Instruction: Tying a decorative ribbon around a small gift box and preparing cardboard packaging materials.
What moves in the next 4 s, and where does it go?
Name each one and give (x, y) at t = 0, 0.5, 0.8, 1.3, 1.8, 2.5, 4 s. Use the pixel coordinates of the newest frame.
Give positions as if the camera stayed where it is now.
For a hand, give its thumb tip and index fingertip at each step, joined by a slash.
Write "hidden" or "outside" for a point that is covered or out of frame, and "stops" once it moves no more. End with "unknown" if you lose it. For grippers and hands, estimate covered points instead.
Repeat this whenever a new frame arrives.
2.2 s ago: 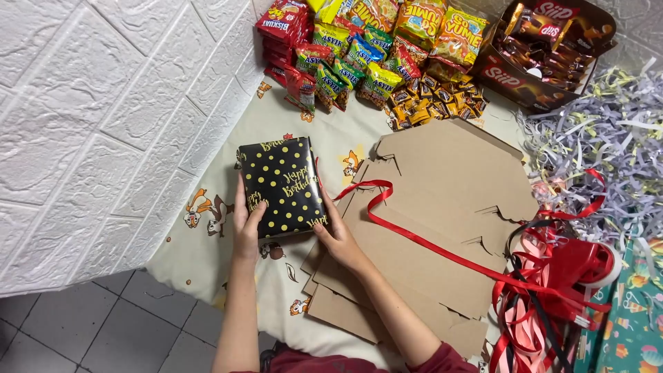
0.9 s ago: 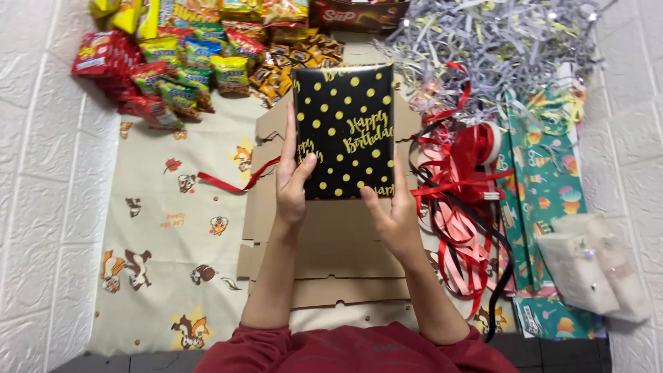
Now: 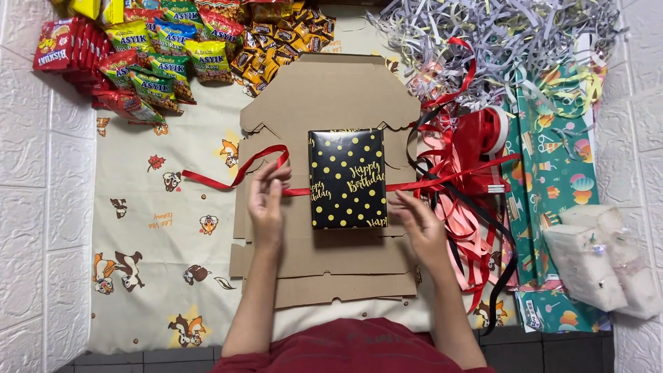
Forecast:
red satin ribbon: (302, 192) (302, 191) (301, 193) (298, 178) (325, 173) (326, 177) (383, 163)
left hand: (277, 182)/(276, 162) (280, 164)/(282, 166) (269, 150)/(280, 148) (264, 97)/(303, 100) (377, 114)/(385, 76) (360, 102)/(362, 92) (379, 121)/(366, 137)
right hand: (403, 212)/(396, 193) (453, 175)/(455, 185) (456, 166)/(455, 168) (461, 131)/(453, 122) (407, 105)/(393, 96) (505, 61)/(504, 56) (361, 100)/(371, 92)

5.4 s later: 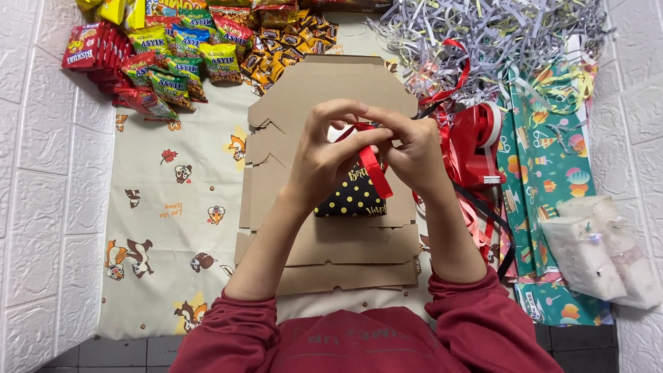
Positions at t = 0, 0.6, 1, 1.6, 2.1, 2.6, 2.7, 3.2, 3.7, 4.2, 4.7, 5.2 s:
red satin ribbon: (368, 157) (347, 141) (346, 162) (346, 165) stops
left hand: (378, 143)/(388, 130) (283, 139)/(315, 150) (240, 155)/(261, 167) (256, 162)/(273, 182) (319, 211)/(324, 226) (362, 250)/(359, 255) (364, 252)/(359, 257) (376, 248)/(370, 247) (361, 277)/(364, 226) (348, 233)/(335, 231) (349, 213)/(340, 211) (332, 214)/(332, 208)
right hand: (372, 134)/(359, 112) (414, 120)/(405, 110) (447, 129)/(442, 120) (393, 142)/(391, 131) (375, 152)/(380, 153) (357, 138)/(366, 144) (355, 137)/(364, 142) stops

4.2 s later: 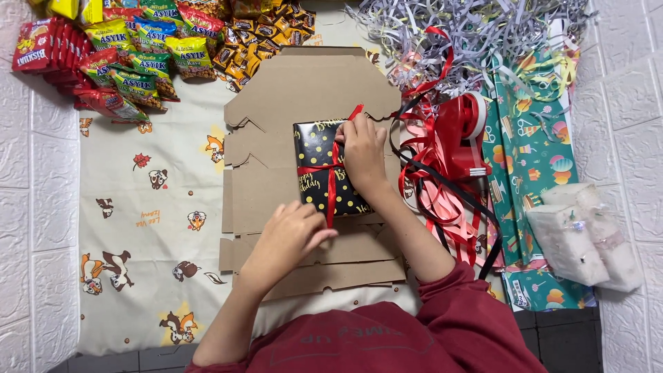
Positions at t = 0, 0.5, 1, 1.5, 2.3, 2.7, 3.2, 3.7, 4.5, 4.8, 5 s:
red satin ribbon: (334, 167) (333, 167) (332, 167) (333, 167) (337, 157) (340, 158) (340, 157) (341, 156) (334, 159) (333, 155) (331, 151)
left hand: (334, 234)/(321, 233) (334, 213)/(326, 211) (317, 215)/(317, 208) (329, 186)/(327, 181) (321, 130)/(328, 124) (321, 131)/(329, 125) (321, 132)/(328, 125) (331, 138)/(340, 134) (338, 146)/(341, 154) (326, 141)/(337, 148) (326, 141)/(339, 147)
right hand: (335, 134)/(344, 138) (334, 134)/(344, 139) (334, 134)/(344, 138) (334, 133)/(344, 138) (353, 126)/(351, 122) (386, 130)/(370, 130) (360, 151)/(370, 141) (348, 155)/(343, 140) (319, 140)/(324, 130) (334, 140)/(341, 123) (332, 156)/(339, 139)

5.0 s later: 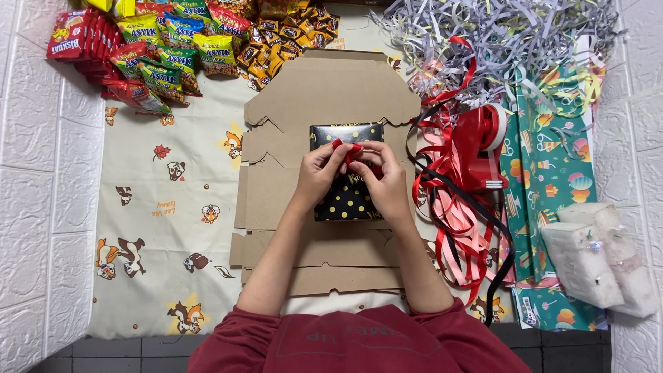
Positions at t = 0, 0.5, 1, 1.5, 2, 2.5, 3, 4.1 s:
left hand: (345, 145)/(357, 152) (343, 147)/(354, 151) (350, 149)/(356, 150) (349, 147)/(340, 151) stops
right hand: (350, 160)/(358, 144) (357, 149)/(360, 133) (362, 142)/(360, 149) (362, 154)/(362, 143) (355, 156)/(371, 134) (349, 160)/(360, 133) (353, 149)/(355, 139) (349, 158)/(350, 136)

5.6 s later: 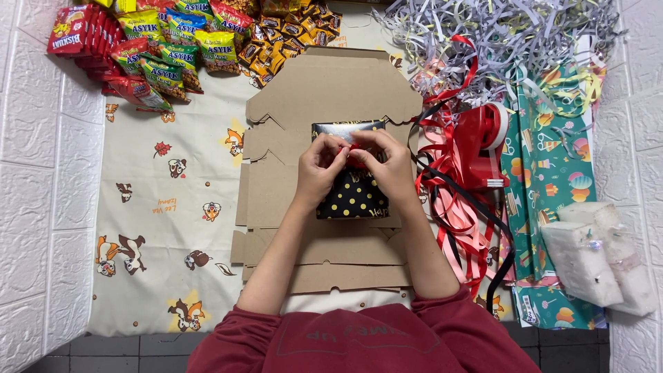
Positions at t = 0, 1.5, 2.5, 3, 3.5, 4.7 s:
red satin ribbon: (353, 157) (349, 167) (348, 163) (351, 166) (347, 168) (349, 171)
left hand: (347, 148)/(339, 156) (359, 224)/(334, 216) (340, 168)/(341, 159) (356, 188)/(353, 149) (338, 179)/(339, 171) (341, 186)/(341, 161)
right hand: (348, 149)/(352, 133) (376, 125)/(370, 120) (376, 169)/(373, 164) (361, 182)/(366, 181) (369, 164)/(372, 163) (344, 134)/(343, 140)

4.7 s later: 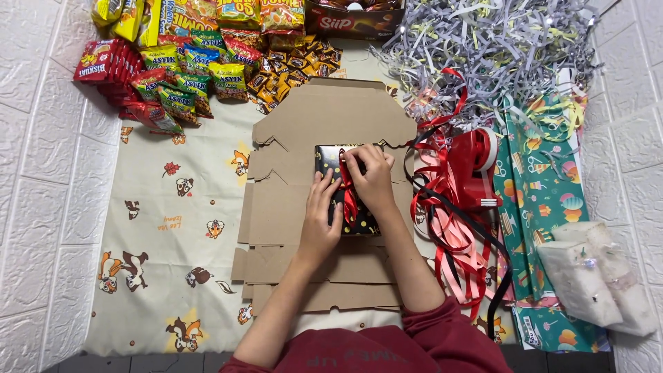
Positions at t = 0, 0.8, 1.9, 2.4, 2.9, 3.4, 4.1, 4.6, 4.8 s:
left hand: (341, 204)/(341, 180) (334, 203)/(342, 181) (334, 203)/(343, 181) (332, 203)/(344, 181) (365, 236)/(348, 217) (345, 220)/(341, 219) (327, 217)/(321, 207) (333, 188)/(334, 180) (320, 187)/(310, 166)
right hand: (344, 154)/(343, 160) (347, 154)/(344, 161) (347, 154)/(344, 161) (371, 150)/(364, 153) (365, 198)/(365, 193) (351, 211)/(356, 207) (383, 194)/(385, 192) (378, 195)/(379, 190) (376, 195)/(377, 189)

